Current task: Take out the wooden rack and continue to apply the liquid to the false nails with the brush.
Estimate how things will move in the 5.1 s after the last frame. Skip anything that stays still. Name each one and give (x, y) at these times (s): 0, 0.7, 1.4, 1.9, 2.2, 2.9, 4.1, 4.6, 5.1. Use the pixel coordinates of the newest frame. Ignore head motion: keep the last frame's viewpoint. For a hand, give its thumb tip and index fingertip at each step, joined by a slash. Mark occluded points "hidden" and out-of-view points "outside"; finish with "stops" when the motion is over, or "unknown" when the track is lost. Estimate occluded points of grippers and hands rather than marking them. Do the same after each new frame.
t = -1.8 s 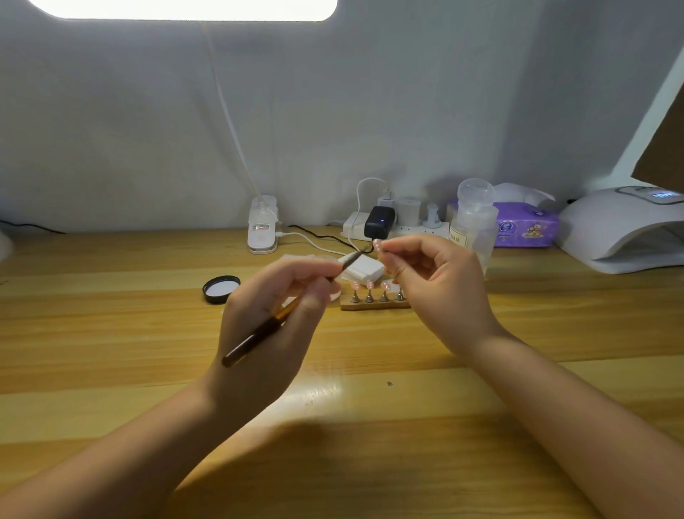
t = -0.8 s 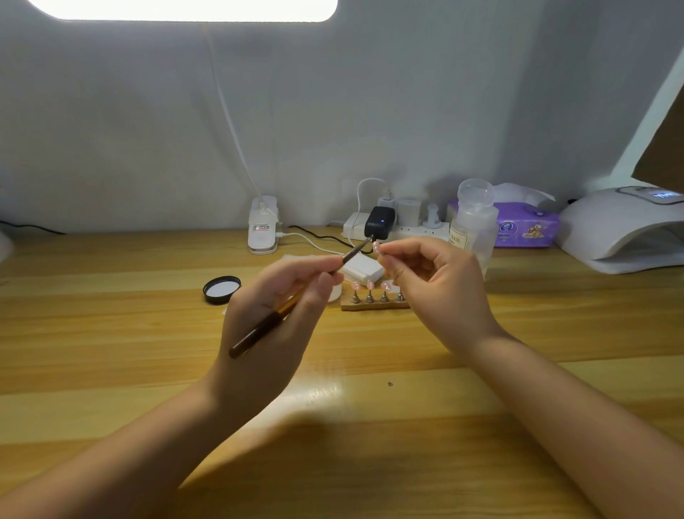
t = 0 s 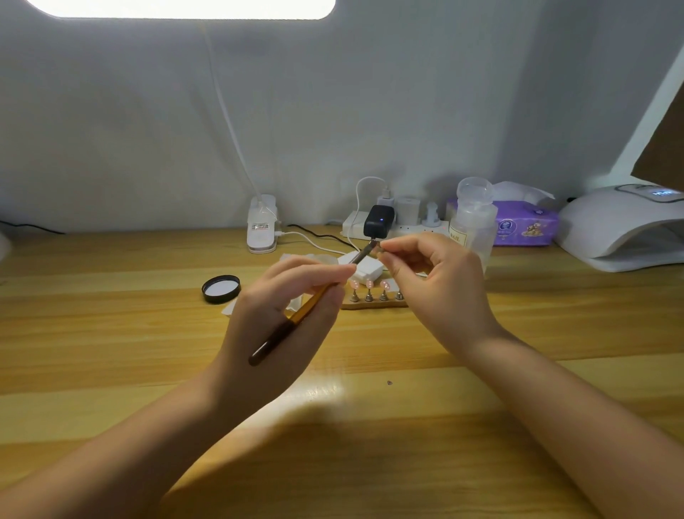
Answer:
brown nail brush: (313, 302) (299, 301) (298, 298) (301, 302) (299, 295) (299, 306) (299, 315) (300, 317) (292, 311)
false nail on metal stand: (378, 247) (377, 250) (373, 248) (374, 249) (373, 248) (393, 241) (416, 287) (415, 288) (409, 300)
left hand: (341, 287)/(354, 265) (327, 283)/(347, 264) (325, 282)/(342, 258) (331, 284)/(344, 262) (329, 275)/(338, 255) (326, 285)/(345, 272) (319, 301)/(333, 288) (322, 301)/(334, 288) (312, 296)/(324, 282)
right hand: (383, 254)/(379, 240) (378, 259)/(373, 242) (374, 262)/(371, 248) (377, 261)/(374, 246) (377, 260)/(373, 245) (397, 251)/(393, 243) (411, 293)/(415, 289) (409, 291)/(414, 282) (401, 312)/(407, 299)

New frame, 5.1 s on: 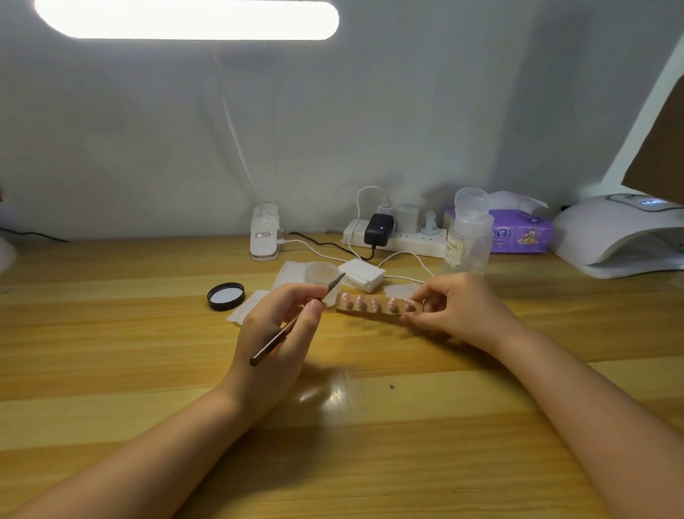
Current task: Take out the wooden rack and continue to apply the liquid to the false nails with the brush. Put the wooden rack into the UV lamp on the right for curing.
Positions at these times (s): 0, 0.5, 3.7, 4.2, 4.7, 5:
brown nail brush: (298, 318) (290, 303) (524, 304) (523, 294) (523, 284) (479, 254)
wooden nail rack: (378, 307) (409, 281) (656, 255) stops
false nail on metal stand: (409, 306) (441, 270) hidden hidden hidden hidden
left hand: (317, 303)/(328, 290) (312, 283)/(320, 272) (539, 300)/(552, 294) (541, 287)/(548, 285) (524, 288)/(519, 283) (416, 305)/(420, 304)
right hand: (402, 318)/(408, 306) (428, 291)/(444, 286) unknown

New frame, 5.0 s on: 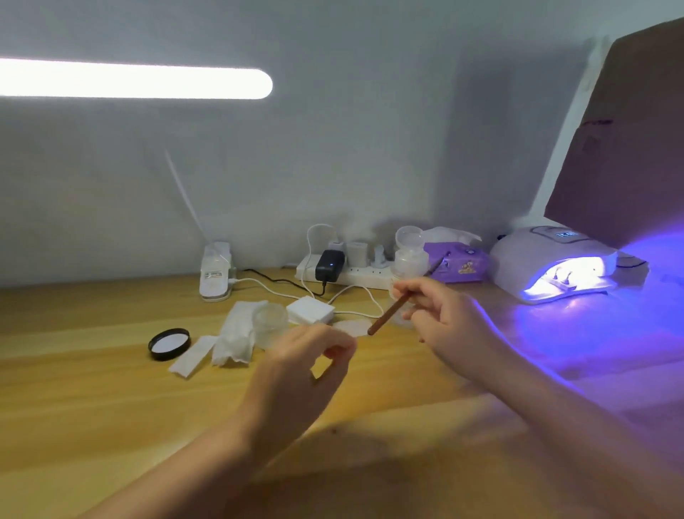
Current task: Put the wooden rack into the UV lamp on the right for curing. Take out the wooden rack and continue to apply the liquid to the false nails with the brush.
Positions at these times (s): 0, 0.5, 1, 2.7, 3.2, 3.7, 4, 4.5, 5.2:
brown nail brush: (409, 294) (157, 333) (87, 352) hidden (69, 361) (82, 360) (80, 356) (74, 280) (371, 294)
wooden nail rack: hidden hidden hidden hidden hidden hidden outside outside (256, 285)
false nail on metal stand: hidden hidden hidden hidden hidden hidden hidden outside (221, 289)
left hand: (350, 349)/(354, 348) (14, 372)/(20, 372) outside unknown
right hand: (410, 310)/(387, 286) (167, 347)/(140, 303) (81, 370)/(70, 323) unknown

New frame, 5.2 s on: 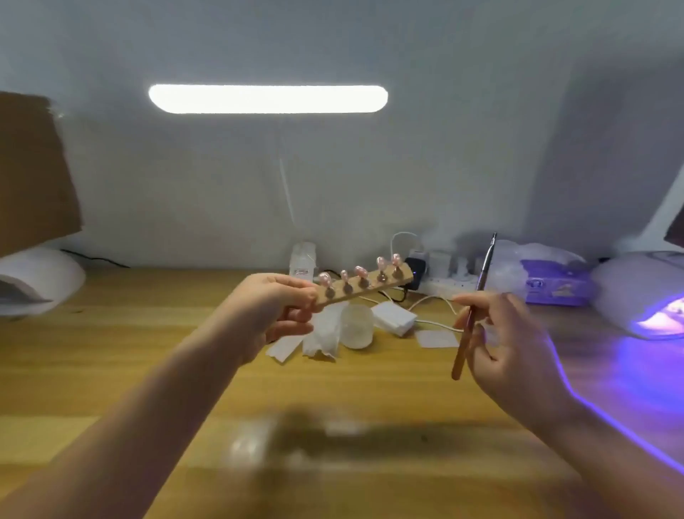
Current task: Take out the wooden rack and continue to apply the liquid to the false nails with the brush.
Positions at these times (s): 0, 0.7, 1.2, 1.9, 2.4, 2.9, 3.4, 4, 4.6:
brown nail brush: (476, 306) (460, 339) (427, 353) (364, 347) (346, 344) (343, 340) (347, 344) (353, 348) (320, 290)
wooden nail rack: (362, 286) (404, 385) (410, 391) (410, 391) (418, 374) (432, 365) (397, 360) stops
false nail on metal stand: (327, 286) (373, 367) (374, 370) (376, 375) (390, 358) (404, 351) (403, 346) (402, 345) (395, 348)
left hand: (311, 300)/(318, 298) (364, 363)/(368, 369) (394, 383)/(386, 363) (377, 353)/(380, 349) (366, 347)/(361, 350) (360, 345)/(356, 346) (361, 347)/(361, 350) (372, 349)/(369, 352) (337, 288)/(342, 289)
right hand: (477, 324)/(453, 292) (465, 364)/(443, 323) (440, 382)/(410, 331) (443, 387)/(452, 322) (455, 368)/(457, 320) (466, 351)/(469, 358) (398, 344)/(400, 351) (397, 341)/(398, 348) (394, 352)/(391, 355)

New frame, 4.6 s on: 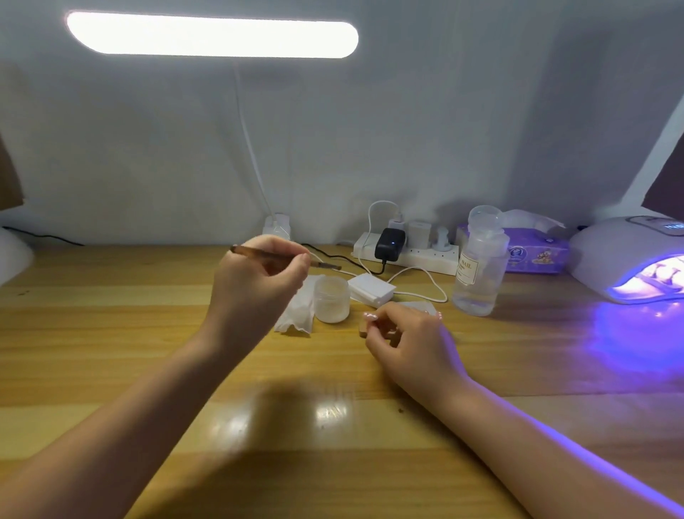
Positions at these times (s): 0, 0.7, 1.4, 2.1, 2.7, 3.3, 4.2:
brown nail brush: (285, 259) (321, 261) (311, 250) (318, 342) (316, 355) (309, 356) (310, 352)
left hand: (305, 257)/(310, 256) (327, 264)/(329, 274) (316, 247)/(325, 253) (338, 327)/(348, 314) (334, 334)/(346, 333) (329, 331)/(345, 331) (326, 332)/(344, 329)
right hand: (369, 324)/(366, 327) (362, 326)/(358, 322) (363, 325)/(359, 322) (372, 317)/(367, 309) (372, 321)/(366, 311) (375, 317)/(368, 306) (377, 317)/(371, 306)

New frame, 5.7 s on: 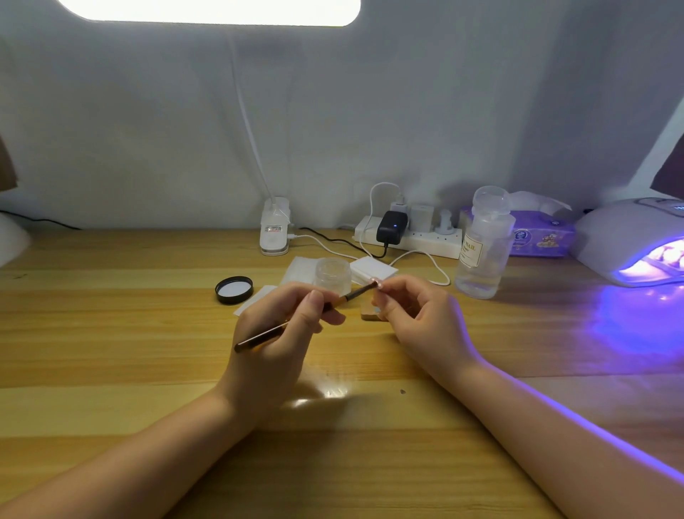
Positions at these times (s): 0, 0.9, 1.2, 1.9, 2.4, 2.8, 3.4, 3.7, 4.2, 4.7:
brown nail brush: (307, 316) (309, 324) (313, 318) (314, 328) (320, 331) (315, 324) (320, 323) (312, 333) (312, 333) (307, 324)
left hand: (315, 292)/(337, 292) (323, 300)/(343, 299) (329, 304)/(341, 293) (332, 307)/(347, 304) (341, 312)/(352, 307) (332, 302)/(346, 298) (337, 307)/(349, 299) (331, 309)/(345, 311) (330, 308)/(344, 312) (324, 302)/(341, 303)

